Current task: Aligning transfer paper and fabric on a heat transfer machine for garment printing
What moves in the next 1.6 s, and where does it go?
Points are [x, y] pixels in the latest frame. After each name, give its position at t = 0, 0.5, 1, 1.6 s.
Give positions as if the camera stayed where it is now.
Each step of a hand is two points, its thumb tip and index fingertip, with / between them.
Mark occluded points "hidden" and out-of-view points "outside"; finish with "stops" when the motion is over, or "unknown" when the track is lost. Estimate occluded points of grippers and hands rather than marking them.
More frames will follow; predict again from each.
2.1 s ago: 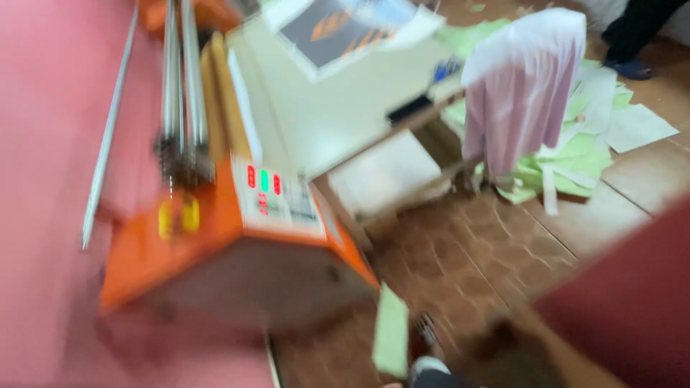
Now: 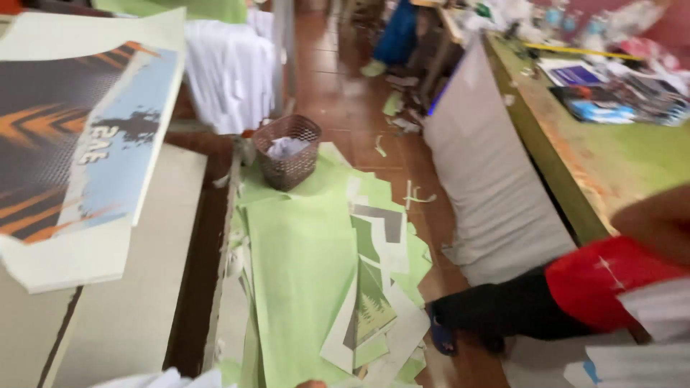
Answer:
large printed transfer paper: [70, 135] [70, 135] [70, 135] [82, 106]
small printed transfer paper piece: [59, 264] [59, 264] [71, 253] [5, 322]
left hand: [340, 362]/[339, 365] [272, 260]/[258, 259] [122, 195]/[87, 207] [54, 243]/[17, 279]

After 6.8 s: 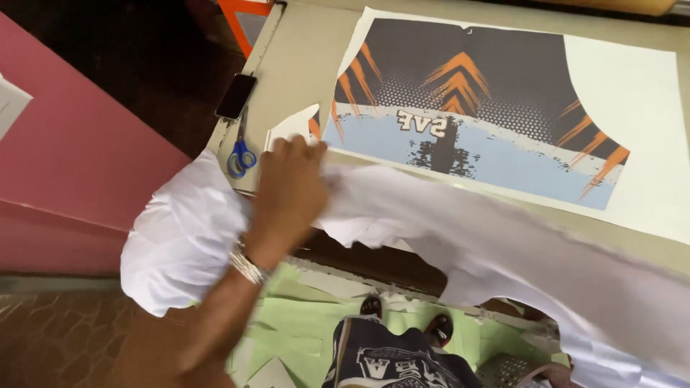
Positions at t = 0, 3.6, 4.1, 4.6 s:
white fabric panel: [507, 242] [481, 35] outside [495, 63]
left hand: [365, 191]/[361, 157] outside outside [302, 61]/[299, 61]

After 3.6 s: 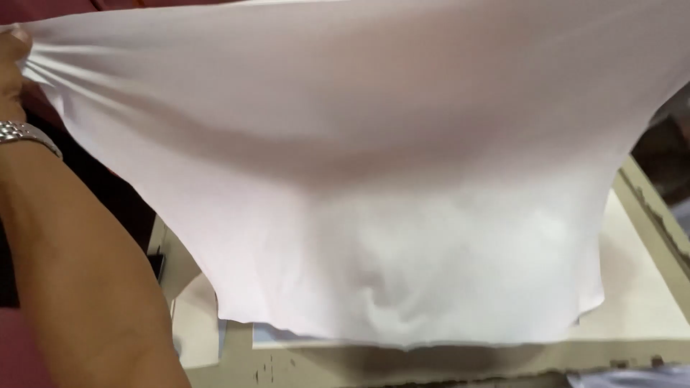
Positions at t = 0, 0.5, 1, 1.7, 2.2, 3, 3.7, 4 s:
white fabric panel: [388, 162] [348, 106] [410, 204] [394, 216] [396, 230] [407, 238] [395, 242] [398, 244]
left hand: [77, 50]/[67, 75] [16, 141]/[25, 134] [206, 283]/[202, 286] [256, 298]/[236, 304] [248, 314]/[241, 324] [240, 336]/[240, 337] [230, 349]/[216, 341] [246, 335]/[234, 331]

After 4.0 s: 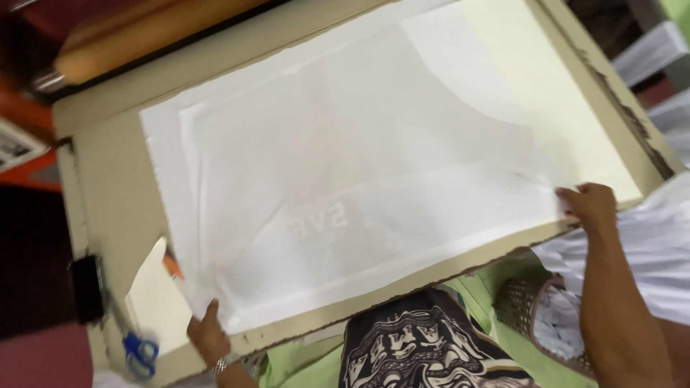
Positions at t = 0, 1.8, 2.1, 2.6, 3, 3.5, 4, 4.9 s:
small printed transfer paper piece: [157, 302] [157, 302] [157, 302] [153, 307] [172, 284] [151, 300] [146, 321] outside
white fabric panel: [350, 167] [326, 182] [322, 189] [313, 179] stops
left hand: [215, 300]/[202, 300] [230, 321]/[220, 321] [251, 304]/[245, 300] [178, 321]/[165, 289] [173, 281]/[153, 269] [138, 280]/[125, 265] [126, 288]/[134, 290] [180, 357]/[199, 353]
right hand: [557, 188]/[570, 199] [450, 208]/[452, 195] [211, 283]/[223, 259] [203, 247]/[212, 241] [186, 274]/[175, 266] [154, 269]/[144, 256] [145, 291]/[161, 283] [215, 371]/[179, 371]

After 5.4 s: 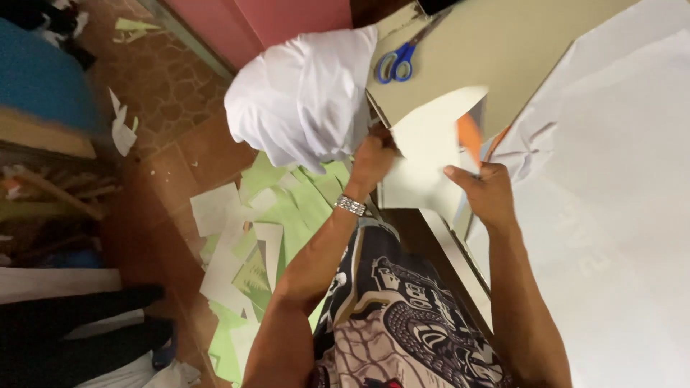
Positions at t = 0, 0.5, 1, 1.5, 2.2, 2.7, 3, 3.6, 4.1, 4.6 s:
small printed transfer paper piece: [433, 151] [493, 184] [435, 145] [454, 122] [456, 127] [471, 117] [480, 112] [492, 103] [488, 104] [487, 106]
white fabric panel: [609, 205] [609, 205] [609, 205] [602, 221] [638, 191] [653, 185] [659, 182] [634, 174] stops
left hand: [398, 152]/[394, 156] [299, 201]/[296, 211] [408, 134]/[404, 124] [451, 100]/[452, 93] [451, 105]/[453, 97] [467, 95]/[469, 87] [477, 89]/[479, 79] [447, 145]/[484, 123] [452, 149]/[477, 134] [449, 149]/[479, 134]
right hand: [449, 170]/[463, 192] [494, 188]/[499, 200] [441, 147]/[444, 143] [504, 152]/[530, 173] [571, 149]/[579, 152] [588, 168]/[594, 174] [592, 175]/[597, 182] [468, 160]/[486, 155] [462, 154]/[486, 153] [459, 154]/[483, 155]

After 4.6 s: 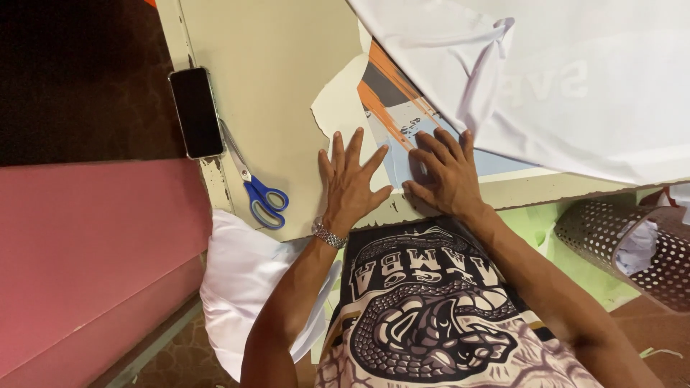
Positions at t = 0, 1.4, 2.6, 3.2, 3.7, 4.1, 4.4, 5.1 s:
small printed transfer paper piece: [351, 121] [350, 120] [347, 121] [347, 123] [348, 120] [359, 149] stops
left hand: [390, 188]/[384, 149] [395, 190]/[385, 149] [391, 191]/[388, 152] [383, 184]/[374, 145] [377, 169]/[370, 143] [361, 106]/[365, 75] stops
right hand: [400, 183]/[411, 154] [402, 181]/[408, 153] [409, 186]/[400, 149] [404, 187]/[397, 152] [397, 195]/[389, 173] [395, 197]/[394, 179] stops

